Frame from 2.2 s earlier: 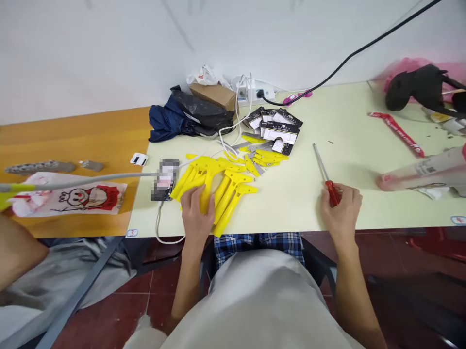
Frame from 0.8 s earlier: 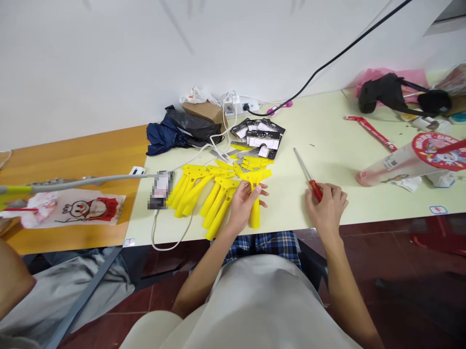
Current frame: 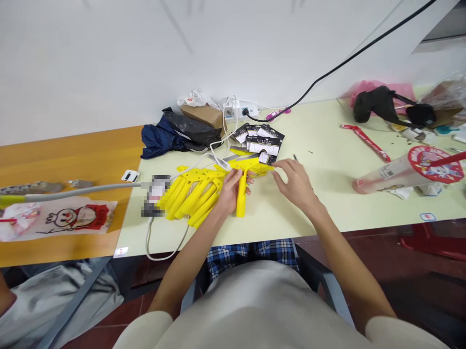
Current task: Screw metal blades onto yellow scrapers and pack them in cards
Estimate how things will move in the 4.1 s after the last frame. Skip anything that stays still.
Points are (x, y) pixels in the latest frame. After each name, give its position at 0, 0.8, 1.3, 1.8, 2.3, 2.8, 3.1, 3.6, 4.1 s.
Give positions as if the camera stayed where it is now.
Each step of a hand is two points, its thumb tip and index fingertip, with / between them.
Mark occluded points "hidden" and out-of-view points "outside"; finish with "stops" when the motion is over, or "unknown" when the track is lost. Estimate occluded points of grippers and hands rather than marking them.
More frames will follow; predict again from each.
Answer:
yellow scraper handle: (242, 182) (238, 180) (239, 182) (247, 185) (249, 187) (247, 186) (249, 187) (253, 183) (253, 184)
yellow blade clamp plate: (267, 169) (260, 144) (270, 147) (275, 144) (256, 154) (244, 163) (244, 163) (247, 164) (248, 165)
left hand: (243, 170)/(242, 173) (238, 167)/(236, 171) (241, 168)/(239, 173) (258, 168)/(248, 181) (256, 172)/(251, 182) (257, 171)/(252, 179) (253, 169)/(255, 167) (235, 164)/(252, 158) (238, 163)/(254, 160)
right hand: (273, 172)/(271, 167) (260, 149)/(258, 141) (270, 141)/(270, 143) (278, 137)/(280, 140) (258, 152)/(260, 153) (250, 160)/(254, 164) stops

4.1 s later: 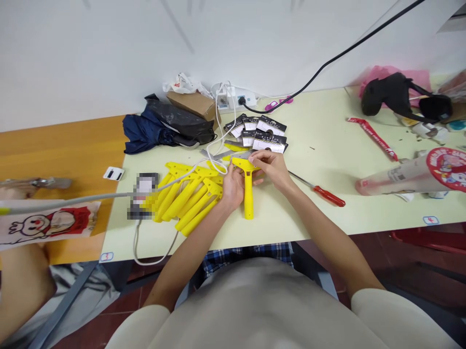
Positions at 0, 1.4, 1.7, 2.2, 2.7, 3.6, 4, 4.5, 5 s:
left hand: (233, 160)/(250, 157) (241, 157)/(244, 152) (245, 160)/(249, 158) (254, 165)/(253, 163) (260, 171)/(262, 166) (261, 172)/(263, 167) (261, 170)/(262, 166) (253, 165)/(253, 164) (252, 163)/(251, 160)
right hand: (247, 158)/(251, 162) (251, 176)/(248, 177) (254, 173)/(248, 175) (258, 152)/(254, 152) (246, 166)/(247, 166) (247, 166)/(250, 165) (248, 166)/(249, 166) (253, 151)/(252, 154) (256, 165)/(257, 166)

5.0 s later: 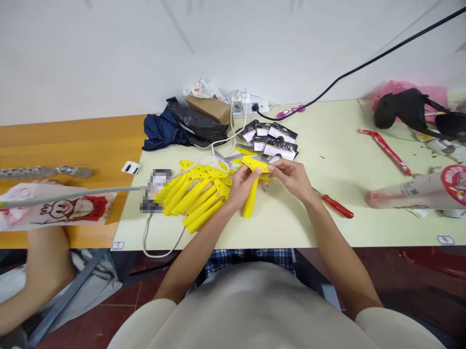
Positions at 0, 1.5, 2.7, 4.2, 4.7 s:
yellow scraper handle: (253, 185) (247, 175) (248, 180) (261, 191) (260, 192)
yellow blade clamp plate: (257, 165) (251, 154) (259, 158) (275, 168) (274, 169)
left hand: (263, 168)/(262, 165) (253, 164)/(243, 159) (253, 173)/(248, 161) (272, 183)/(266, 173) (273, 184)/(268, 174)
right hand: (268, 169)/(267, 171) (269, 169)/(269, 165) (269, 181)/(268, 183) (272, 170)/(276, 165) (272, 171)/(272, 172)

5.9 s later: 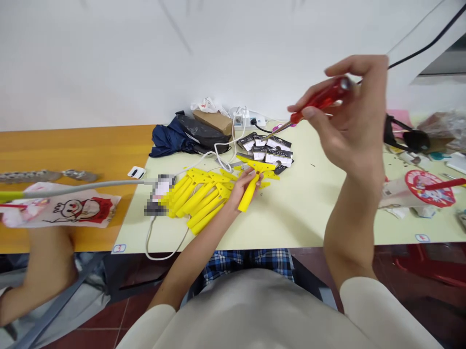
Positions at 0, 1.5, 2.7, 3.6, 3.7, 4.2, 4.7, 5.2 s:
red-handled screwdriver: (302, 113) (283, 110) (281, 111) (288, 108) stops
right hand: (300, 112)/(326, 82) (275, 117)/(274, 98) (271, 121)/(272, 98) (281, 108)/(286, 90) (284, 105)/(289, 86) (289, 99)/(300, 88) (290, 98)/(299, 87) (278, 111)/(291, 91)

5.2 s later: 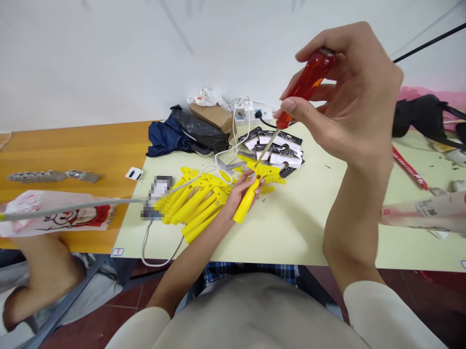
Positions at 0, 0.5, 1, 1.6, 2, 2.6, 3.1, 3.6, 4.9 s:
red-handled screwdriver: (289, 111) (285, 113) (274, 121) (263, 129) (262, 135) (267, 138) (267, 135) (263, 139) (260, 135)
right hand: (278, 109)/(298, 78) (276, 112)/(285, 80) unknown

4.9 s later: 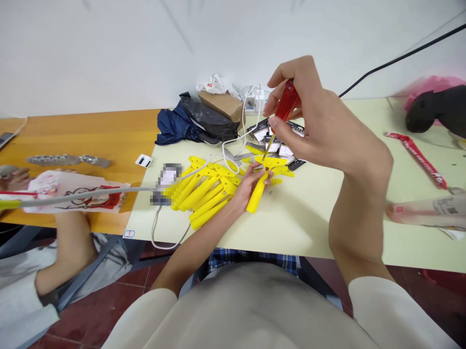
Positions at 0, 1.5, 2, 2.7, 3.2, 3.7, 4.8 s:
red-handled screwdriver: (279, 119) (272, 123) (324, 133) (274, 159) (274, 160) hidden (346, 108)
yellow blade clamp plate: (271, 161) (272, 162) (267, 156) (258, 155) (257, 155) (263, 155) (263, 154)
left hand: (266, 171)/(259, 165) (267, 172)/(260, 165) (264, 170)/(256, 162) (260, 166)/(251, 158) stops
right hand: (270, 125)/(265, 93) (265, 124)/(245, 90) (308, 135)/(310, 100) (271, 159)/(269, 151) (270, 162)/(268, 152) unknown

